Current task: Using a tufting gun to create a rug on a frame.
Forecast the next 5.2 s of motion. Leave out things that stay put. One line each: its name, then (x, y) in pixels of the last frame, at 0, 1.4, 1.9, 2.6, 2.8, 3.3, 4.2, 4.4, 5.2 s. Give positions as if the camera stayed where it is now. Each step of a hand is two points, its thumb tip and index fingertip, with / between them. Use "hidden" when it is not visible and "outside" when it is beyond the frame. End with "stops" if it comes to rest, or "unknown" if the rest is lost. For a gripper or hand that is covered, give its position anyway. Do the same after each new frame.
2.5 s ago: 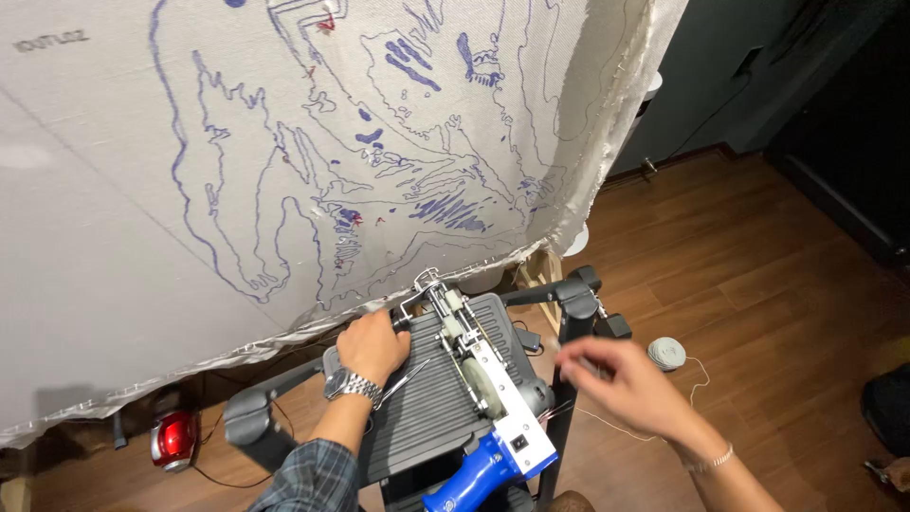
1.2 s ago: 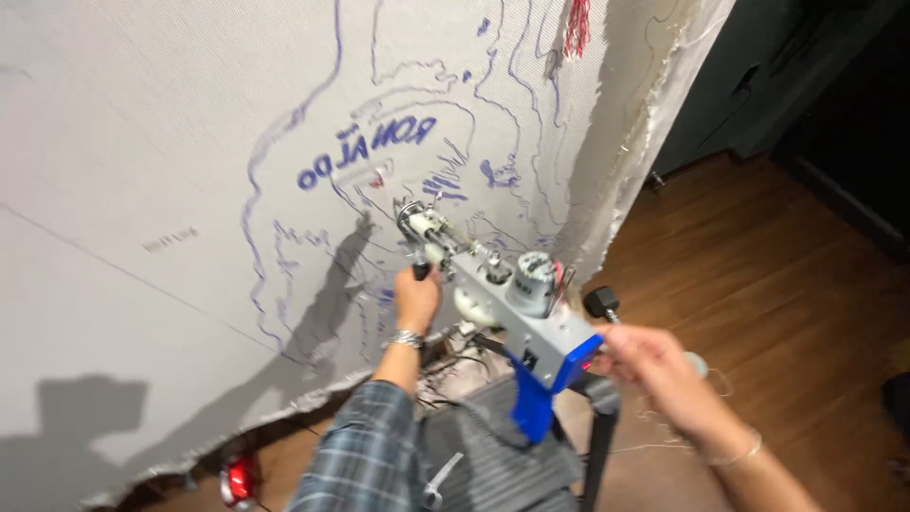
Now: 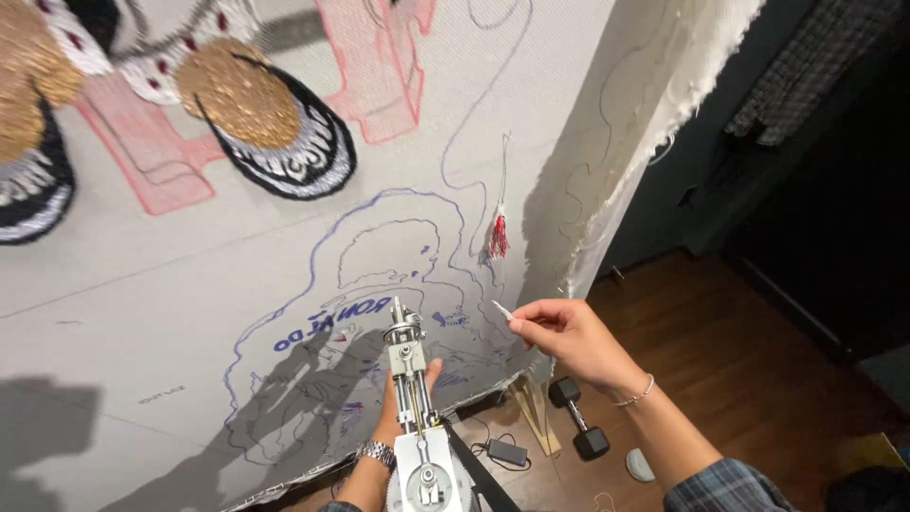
tufting gun with blue handle: (424, 448) (421, 477) (462, 483) (497, 482) (499, 484) (508, 477) (511, 448) (523, 435) (471, 433)
strand of white yarn: (503, 311) (460, 347) (493, 342) (520, 354) (527, 362) (537, 358) (505, 305) (505, 314) (490, 373)
wire threader with red tassel: (499, 228) (499, 228) (499, 228) (499, 228) (499, 228) (499, 228) (499, 228) (499, 228) (568, 201)
left hand: (441, 361)/(427, 385) (445, 355)/(450, 358) (476, 357)/(478, 357) (507, 359)/(504, 364) (495, 356)/(502, 371) (509, 364)/(516, 360) (491, 342)/(501, 341) (517, 336)/(505, 314) (464, 345)/(463, 339)
right hand: (516, 327)/(508, 329) (478, 347)/(468, 340) (506, 324)/(527, 357) (556, 368)/(541, 341) (561, 375)/(560, 344) (543, 382)/(507, 312) (514, 271)/(508, 277) (500, 297)/(497, 304) (578, 115)/(581, 118)

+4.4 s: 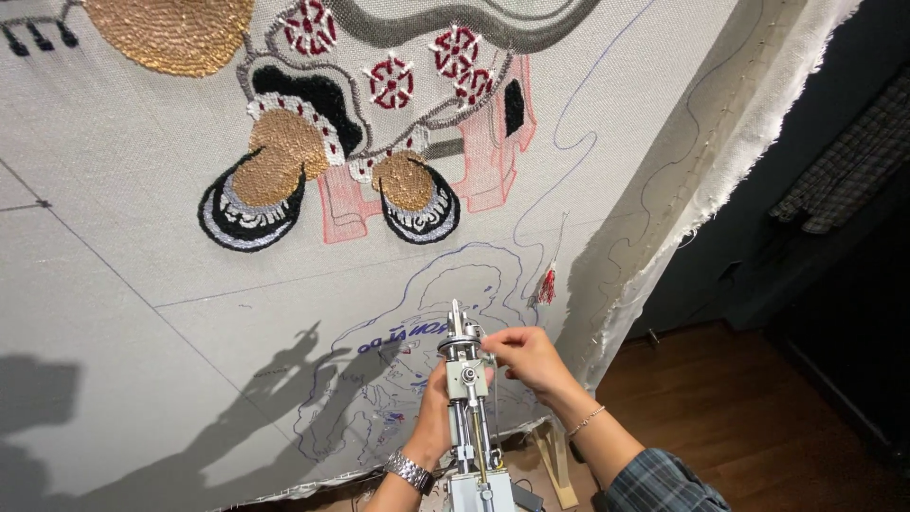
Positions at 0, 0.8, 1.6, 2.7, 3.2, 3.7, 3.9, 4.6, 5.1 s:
tufting gun with blue handle: (476, 449) (440, 440) (436, 463) (399, 476) (393, 479) (391, 497) (390, 507) outside (410, 506)
strand of white yarn: (489, 356) (465, 398) (456, 406) (426, 407) (420, 410) (424, 429) (421, 434) (432, 429) (439, 434)
wire threader with red tassel: (547, 280) (562, 276) (481, 309) (429, 358) (421, 353) (429, 359) (428, 369) (441, 369) (440, 382)
left hand: (488, 374)/(485, 355) (449, 372)/(452, 367) (435, 379)/(453, 377) (417, 392)/(423, 390) (409, 398)/(416, 391) (410, 414)/(416, 410) (414, 428)/(419, 421) (414, 432)/(427, 413) (404, 393)/(432, 375)
right hand: (488, 341)/(485, 346) (578, 211)/(582, 213) (488, 304)/(487, 306) (425, 367)/(422, 368) (420, 357)/(411, 357) (427, 368)/(416, 372) (427, 379)/(417, 381) (438, 353)/(428, 360) (422, 326)/(418, 312)

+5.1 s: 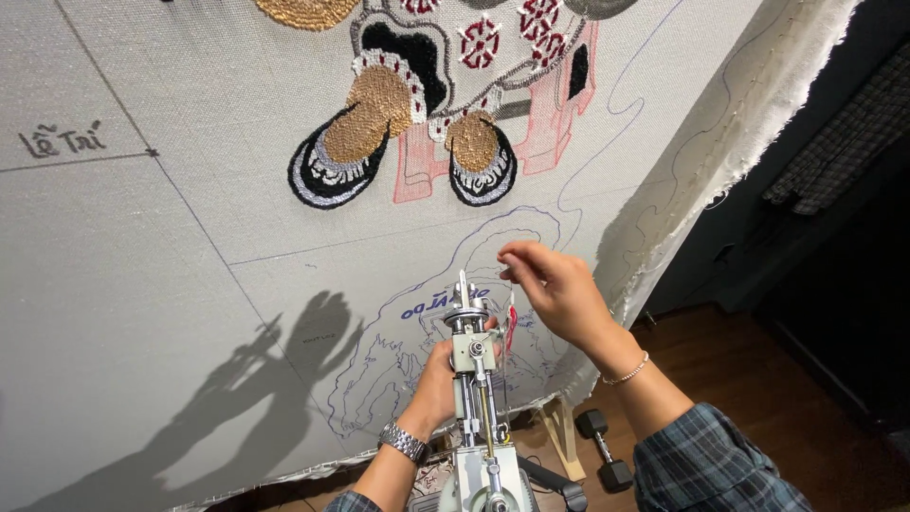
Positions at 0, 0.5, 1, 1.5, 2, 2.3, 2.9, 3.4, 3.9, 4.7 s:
strand of white yarn: (503, 370) (511, 367) (510, 367) (512, 369) (509, 367) (507, 368) (497, 365) (489, 366) (482, 344) (481, 339)
wire threader with red tassel: (510, 320) (484, 289) (484, 289) (478, 288) (450, 311) (445, 309) (432, 310) (418, 303) (423, 293) (423, 289)
left hand: (470, 337)/(495, 321) (498, 364)/(509, 351) (496, 360)/(508, 342) (497, 359)/(510, 348) (497, 359)/(508, 349) (495, 359)/(506, 336) (462, 337)/(487, 332) (475, 346)/(489, 344) (466, 339)/(488, 339) (482, 343)/(486, 340)
right hand: (510, 262)/(504, 253) (482, 291)/(472, 275) (483, 289)/(471, 279) (485, 290)/(475, 282) (489, 285)/(472, 272) (466, 292)/(458, 287) (494, 279)/(488, 263) (500, 309)/(490, 291) (489, 322)/(484, 299) (489, 330)/(489, 310)

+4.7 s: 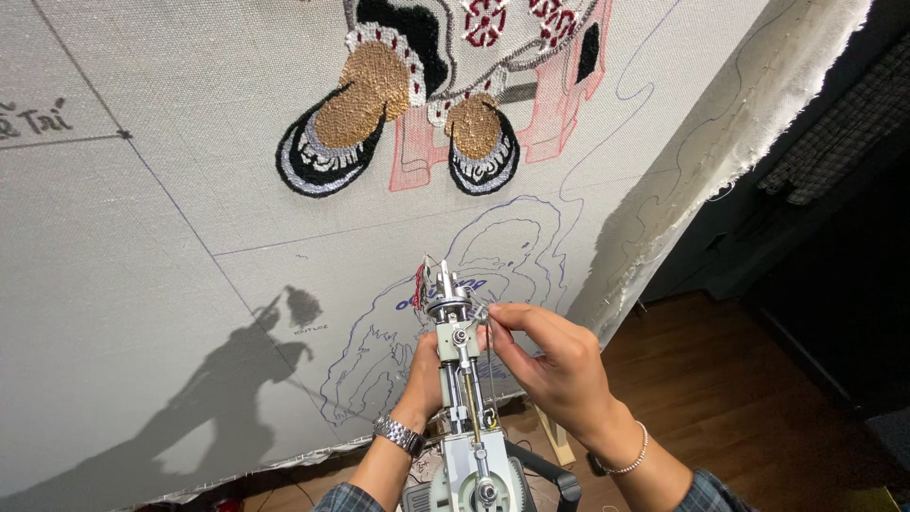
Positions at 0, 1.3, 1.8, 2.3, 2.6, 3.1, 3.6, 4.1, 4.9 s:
tufting gun with blue handle: (469, 420) (477, 428) (482, 429) (489, 430) (490, 430) (490, 428) (481, 428) (492, 424) (467, 409)
strand of white yarn: (488, 341) (489, 318) (494, 319) (495, 305) (493, 302) (494, 302) (538, 325) (518, 337) (480, 328)
wire threader with red tassel: (421, 283) (424, 305) (430, 306) (461, 283) (469, 284) (498, 295) (638, 379) (552, 409) (614, 297)
left hand: (483, 340)/(487, 336) (464, 338)/(492, 337) (468, 339)/(495, 339) (501, 361)/(508, 348) (504, 357)/(512, 344) (489, 351)/(507, 339) (483, 342)/(498, 334) (504, 353)/(511, 334) (477, 344)/(484, 340)
right hand: (496, 332)/(497, 310) (480, 287)/(477, 278) (479, 280)/(477, 276) (479, 273)/(458, 269) (486, 273)/(465, 281) (502, 295)/(492, 299) (576, 330)/(578, 334) (530, 356)/(528, 362) (656, 217)/(650, 214)

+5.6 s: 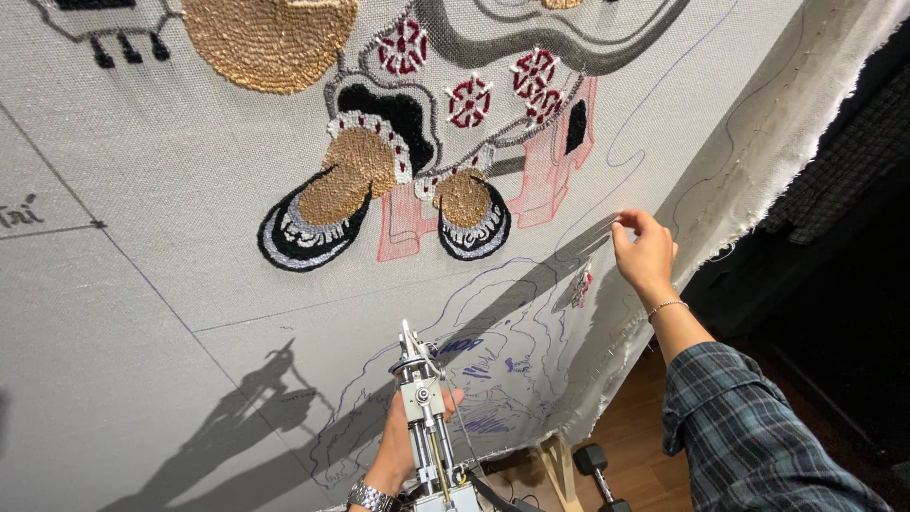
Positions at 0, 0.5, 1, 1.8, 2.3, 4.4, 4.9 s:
tufting gun with blue handle: (437, 462) (454, 459) (492, 460) (510, 441) (553, 432) (585, 400) (582, 411)
strand of white yarn: (452, 398) (448, 381) (512, 341) (615, 352) (501, 358) (428, 305) (421, 299)
wire threader with red tassel: (584, 280) (593, 325) stops
left hand: (447, 394)/(449, 410) (440, 398)/(444, 409) (408, 419)/(408, 437) (407, 408)/(406, 431) (450, 407)/(449, 388) (467, 386)/(466, 377) (461, 384)/(460, 371)
right hand: (614, 224)/(622, 216) (460, 385)/(443, 361) (609, 351)/(595, 362) (758, 392)/(743, 400) (669, 418)/(656, 423) unknown

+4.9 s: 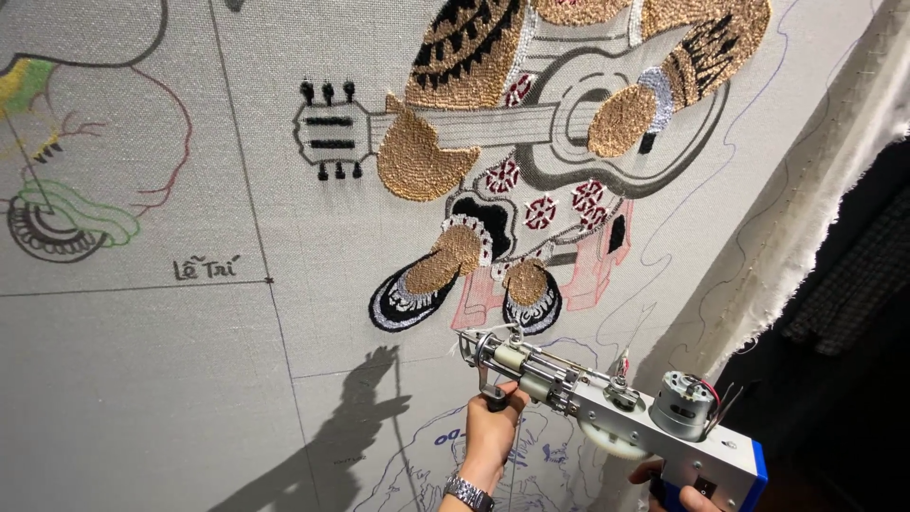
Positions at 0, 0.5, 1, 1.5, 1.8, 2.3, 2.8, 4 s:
tufting gun with blue handle: (620, 420) (618, 423) (618, 419) (621, 417) (603, 409) (603, 423) (621, 422) (625, 298)
strand of white yarn: (495, 330) (497, 331) (494, 331) (497, 331) (484, 330) (486, 340) (493, 331) (501, 212)
left hand: (525, 395)/(521, 388) (525, 400)/(521, 393) (526, 400)/(522, 393) (528, 399)/(524, 393) (523, 399)/(523, 392) (525, 410)/(527, 407) (538, 410)/(535, 399) (529, 291)/(527, 295)

